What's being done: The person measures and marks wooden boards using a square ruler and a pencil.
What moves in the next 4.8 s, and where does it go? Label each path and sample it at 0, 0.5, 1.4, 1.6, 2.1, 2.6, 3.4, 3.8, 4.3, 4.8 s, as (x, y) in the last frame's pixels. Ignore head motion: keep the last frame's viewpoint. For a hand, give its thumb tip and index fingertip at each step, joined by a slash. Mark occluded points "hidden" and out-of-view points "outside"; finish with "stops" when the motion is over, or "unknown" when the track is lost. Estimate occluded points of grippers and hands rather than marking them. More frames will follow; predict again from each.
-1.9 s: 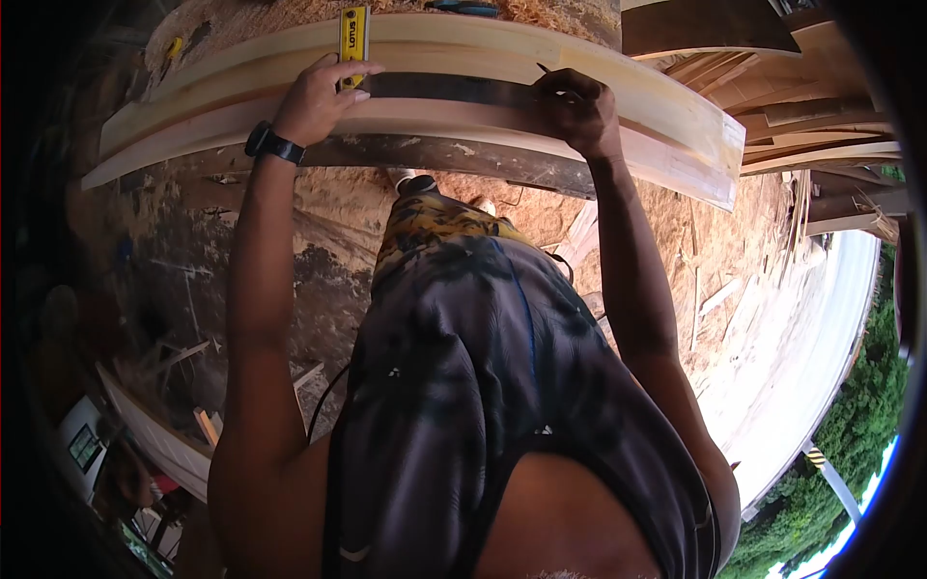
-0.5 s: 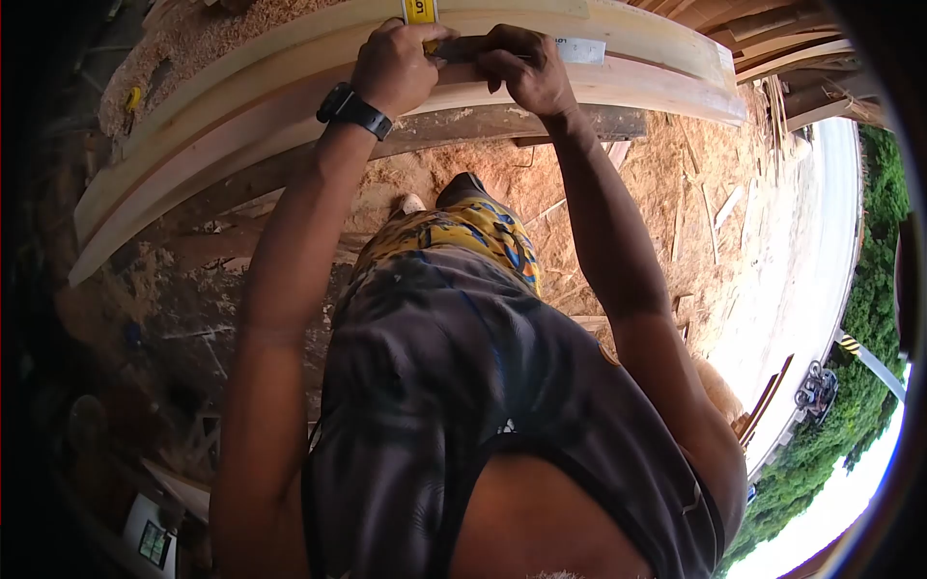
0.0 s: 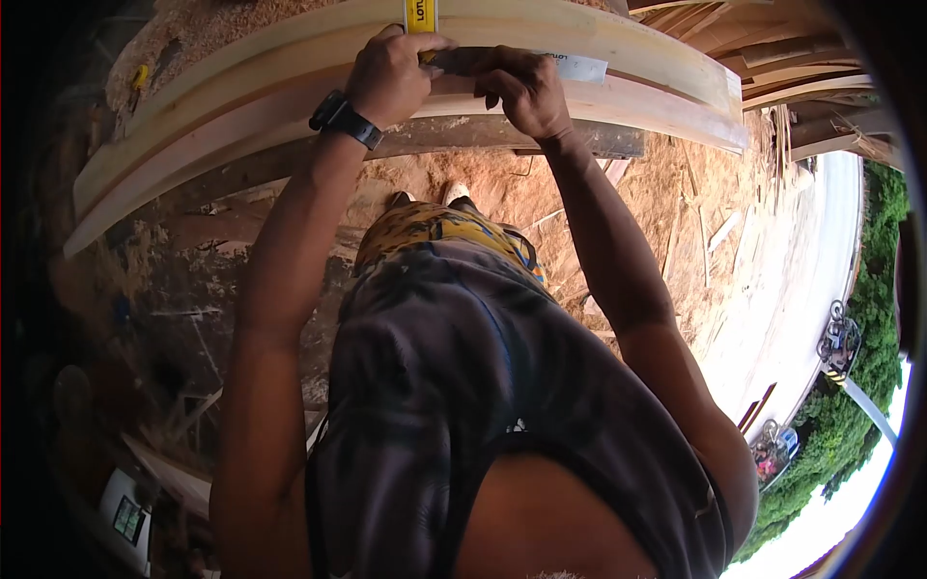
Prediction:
try square with yellow handle and steel blade: (462, 59) (462, 60) (460, 59) (461, 59) (462, 59) (462, 59) (461, 61) (462, 60) (471, 61) (402, 53)
dark pencil: (468, 69) (462, 73) (464, 75) (473, 69) (460, 71) (456, 72) (455, 72) (459, 71) (624, 28) (559, 23)
left hand: (434, 66)/(449, 40) (433, 66)/(448, 41) (432, 69)/(447, 43) (431, 69)/(446, 42) (429, 69)/(449, 43) (428, 68)/(449, 42) (429, 69)/(449, 43) (424, 67)/(450, 43) (429, 72)/(451, 42) (355, 69)/(369, 39)
right hand: (488, 67)/(474, 72) (486, 71)/(472, 73) (486, 72)/(472, 77) (490, 67)/(473, 72) (481, 72)/(460, 70) (479, 74)/(455, 69) (477, 75)/(453, 71) (477, 73)/(457, 70) (603, 41)/(612, 27) (553, 45)/(553, 28)

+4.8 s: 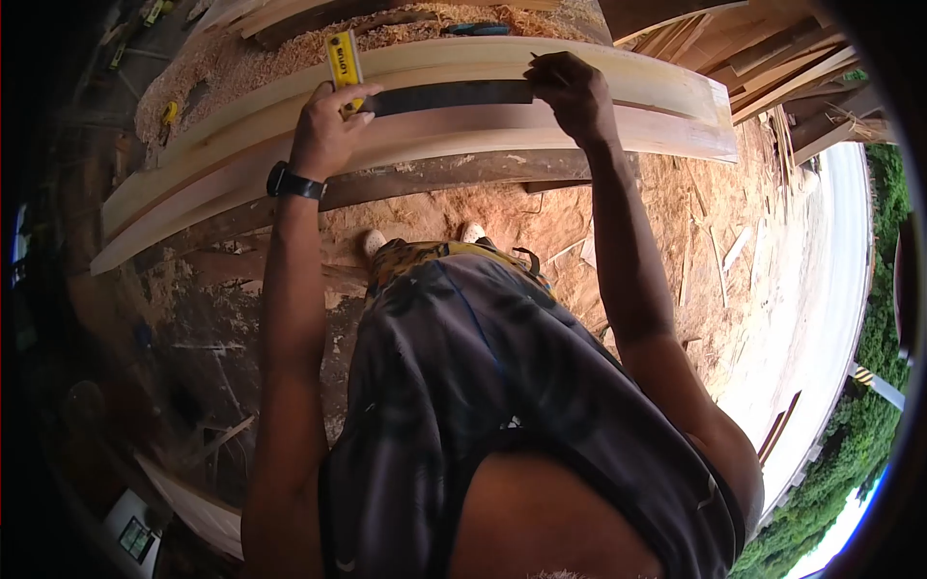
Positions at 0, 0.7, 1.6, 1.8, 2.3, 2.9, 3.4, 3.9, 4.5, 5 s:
try square with yellow handle and steel blade: (407, 98) (332, 126) (329, 128) (329, 128) (330, 127) (321, 131) (317, 133) stops
dark pencil: (537, 59) (451, 74) (448, 72) (447, 72) (449, 73) (332, 134) (308, 140) stops
left hand: (368, 114)/(378, 87) (295, 145)/(302, 118) stops
right hand: (534, 81)/(533, 65) (449, 98)/(449, 85) (447, 98)/(447, 84) (447, 96)/(447, 87) (450, 97)/(449, 85) (335, 140)/(333, 137) (322, 144)/(320, 145) stops

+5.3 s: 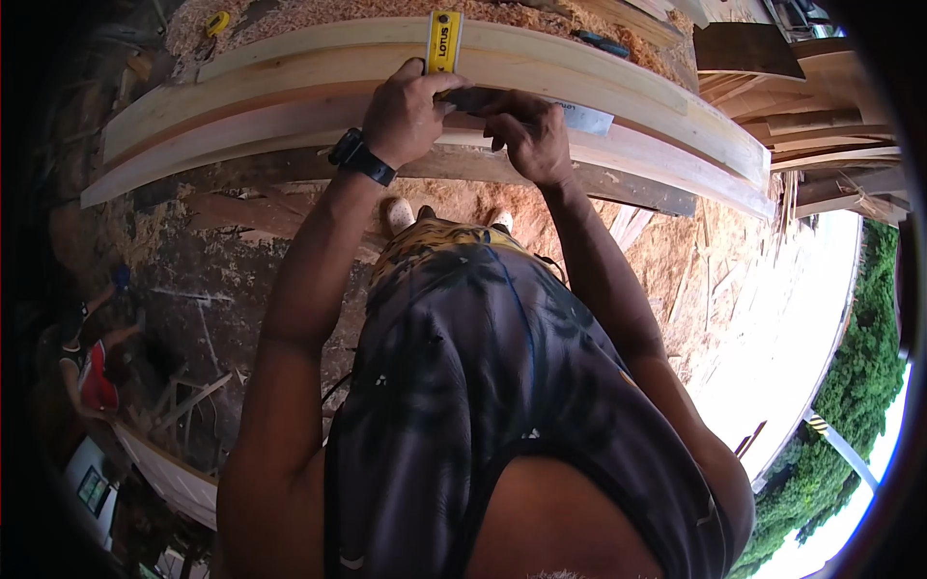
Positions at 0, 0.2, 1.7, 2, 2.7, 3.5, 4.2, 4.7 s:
try square with yellow handle and steel blade: (475, 100) (475, 98) (474, 98) (474, 98) (484, 100) (480, 95) (341, 97) (339, 99)
dark pencil: (482, 110) (477, 111) (467, 106) (467, 105) (547, 75) (625, 80) (494, 51) (495, 56)
left hand: (447, 106)/(466, 83) (447, 105)/(468, 82) (439, 103)/(466, 78) (441, 102)/(466, 79) (443, 106)/(467, 81) (431, 101)/(455, 76) (293, 109)/(311, 79) (292, 110)/(311, 82)
right hand: (497, 117)/(486, 117) (493, 117)/(482, 116) (486, 116)/(478, 117) (485, 115)/(476, 116) (561, 85)/(550, 79) (604, 107)/(605, 94) (473, 96)/(473, 77) (475, 96)/(475, 86)

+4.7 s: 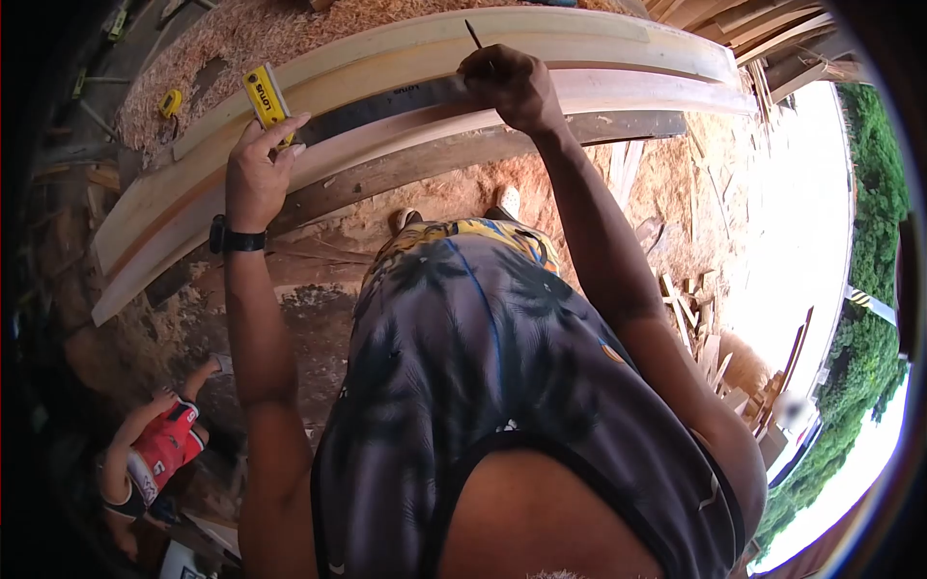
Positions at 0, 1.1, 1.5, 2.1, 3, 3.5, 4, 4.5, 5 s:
try square with yellow handle and steel blade: (340, 120) (342, 120) (343, 117) (340, 121) (324, 129) (312, 136) stops
dark pencil: (475, 38) (474, 39) (470, 38) (458, 42) (479, 23) (314, 138) (314, 150) stops
right hand: (469, 79)/(466, 71) (468, 81)/(464, 71) (465, 78)/(460, 72) (456, 83)/(451, 72) (450, 66)/(455, 44) (321, 140)/(318, 139) (326, 142)/(323, 145) stops

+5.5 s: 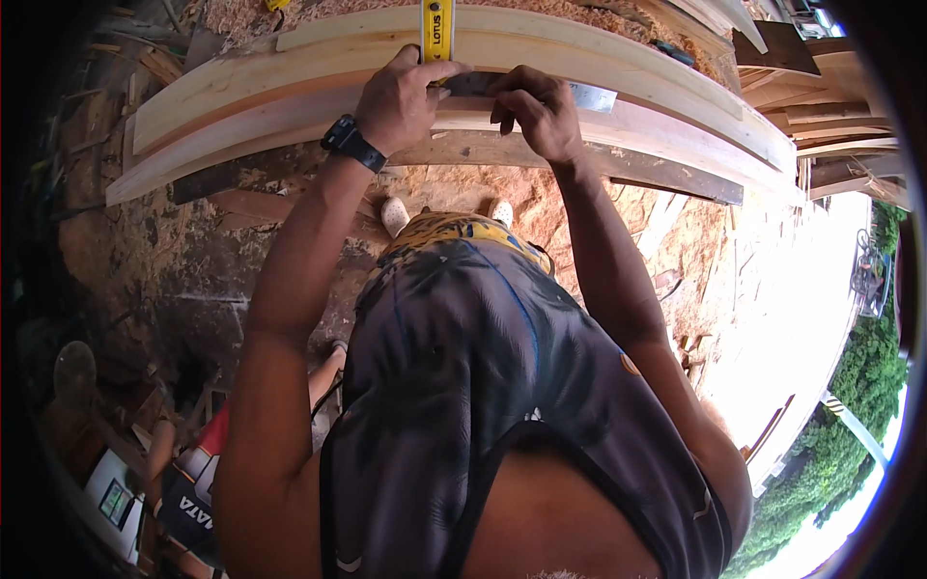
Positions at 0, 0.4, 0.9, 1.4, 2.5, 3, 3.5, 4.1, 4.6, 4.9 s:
dark pencil: (492, 90) (470, 90) stops
right hand: (506, 91)/(492, 95) (489, 95)/(476, 96) stops

